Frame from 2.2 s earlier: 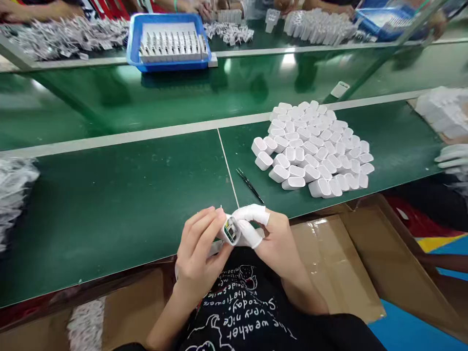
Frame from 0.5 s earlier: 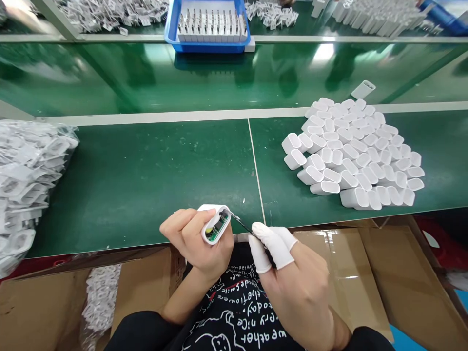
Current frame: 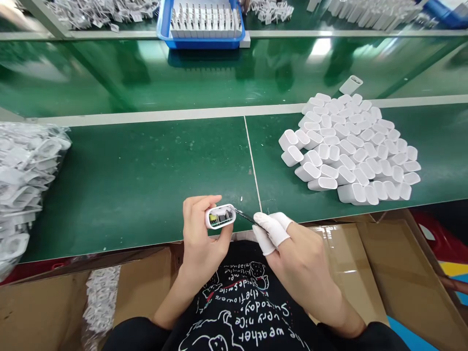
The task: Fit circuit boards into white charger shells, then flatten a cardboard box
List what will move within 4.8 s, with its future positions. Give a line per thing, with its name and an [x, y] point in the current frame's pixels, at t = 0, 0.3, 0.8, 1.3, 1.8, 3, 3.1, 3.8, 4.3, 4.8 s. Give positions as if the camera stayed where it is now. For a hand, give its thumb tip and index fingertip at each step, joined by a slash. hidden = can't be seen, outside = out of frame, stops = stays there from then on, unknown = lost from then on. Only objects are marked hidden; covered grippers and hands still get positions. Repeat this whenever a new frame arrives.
white charger shell with circuit board inside: [220, 216] [227, 223] [241, 236] [241, 232] [232, 216] [237, 228] [237, 223] [233, 227] [223, 214] [177, 224]
black tweezers: [251, 219] [255, 224] [260, 233] [263, 230] [252, 193] stops
left hand: [227, 213]/[223, 199] [231, 224]/[234, 200] [241, 239]/[253, 209] [242, 233]/[250, 203] [238, 219]/[230, 190] [244, 228]/[223, 202] [242, 227]/[227, 202] [242, 223]/[230, 215] [232, 218]/[219, 198] [200, 218]/[190, 202]
right hand: [261, 224]/[256, 215] [275, 231]/[262, 221] [273, 234]/[264, 228] [283, 235]/[275, 232] [239, 211]/[236, 191] [237, 234]/[234, 220] [237, 231]/[231, 219] [232, 231]/[240, 216] [228, 213]/[230, 203] [182, 234]/[164, 227]

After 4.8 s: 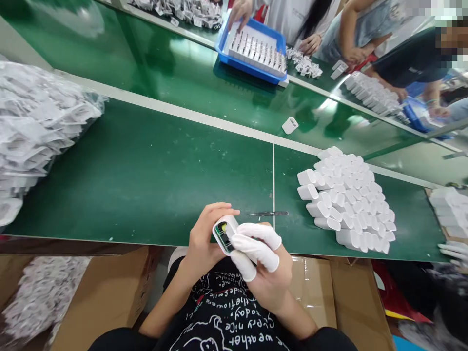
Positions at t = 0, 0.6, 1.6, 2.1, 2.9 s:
white charger shell with circuit board inside: [226, 235] [234, 244] [259, 235] [261, 243] [269, 120]
left hand: [239, 233]/[236, 215] [239, 248]/[243, 206] [263, 239]/[260, 225] [208, 221]/[211, 209] [202, 220]/[211, 217]
right hand: [235, 247]/[234, 239] [248, 259]/[248, 243] [272, 228]/[261, 220] [270, 253]/[272, 249] [263, 114]/[266, 106]

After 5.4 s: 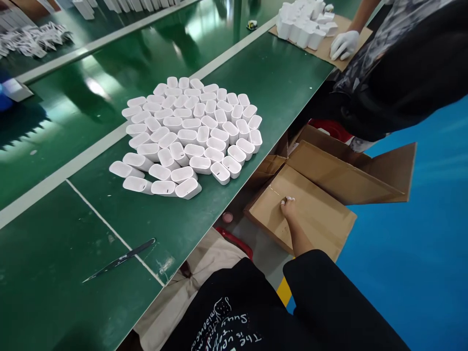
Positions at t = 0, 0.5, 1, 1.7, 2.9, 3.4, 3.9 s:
right hand: [278, 200]/[282, 197] [278, 198]/[281, 196] [289, 216]/[294, 212] [297, 216]/[297, 210] [297, 214]/[299, 211] [297, 209]/[300, 208] unknown

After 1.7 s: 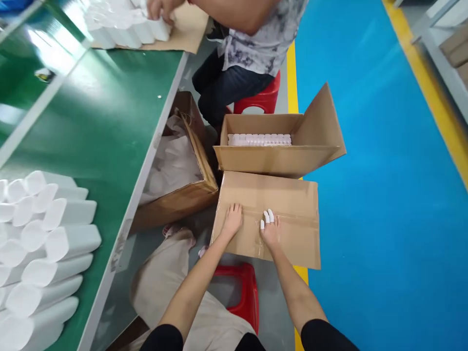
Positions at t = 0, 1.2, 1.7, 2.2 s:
left hand: [244, 217]/[243, 208] [226, 268]/[224, 265] [215, 262]/[214, 261] [212, 264]/[211, 262]

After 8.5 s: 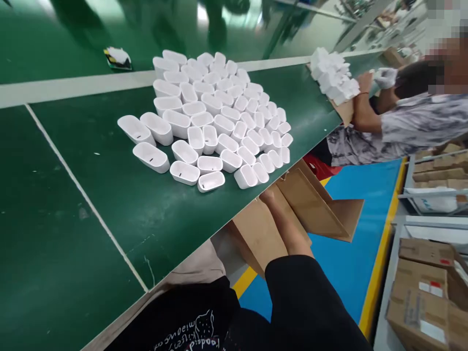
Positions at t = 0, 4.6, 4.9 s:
white charger shell: [151, 157] [78, 257] [85, 271]
green circuit board: [118, 59] [21, 96] [75, 145]

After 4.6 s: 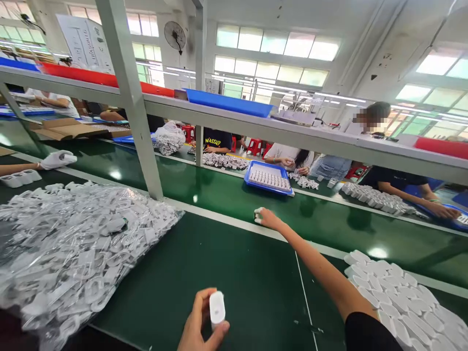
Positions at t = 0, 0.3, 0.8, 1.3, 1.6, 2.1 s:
white charger shell: [217, 308] [242, 327] outside outside outside outside
green circuit board: [258, 215] [279, 252] [355, 335] outside outside outside
left hand: [225, 315]/[216, 291] [253, 340]/[241, 293] outside/[331, 347] outside/[361, 339] outside outside
right hand: [249, 214]/[251, 215] [286, 246]/[273, 239] [370, 346]/[351, 312] outside outside outside

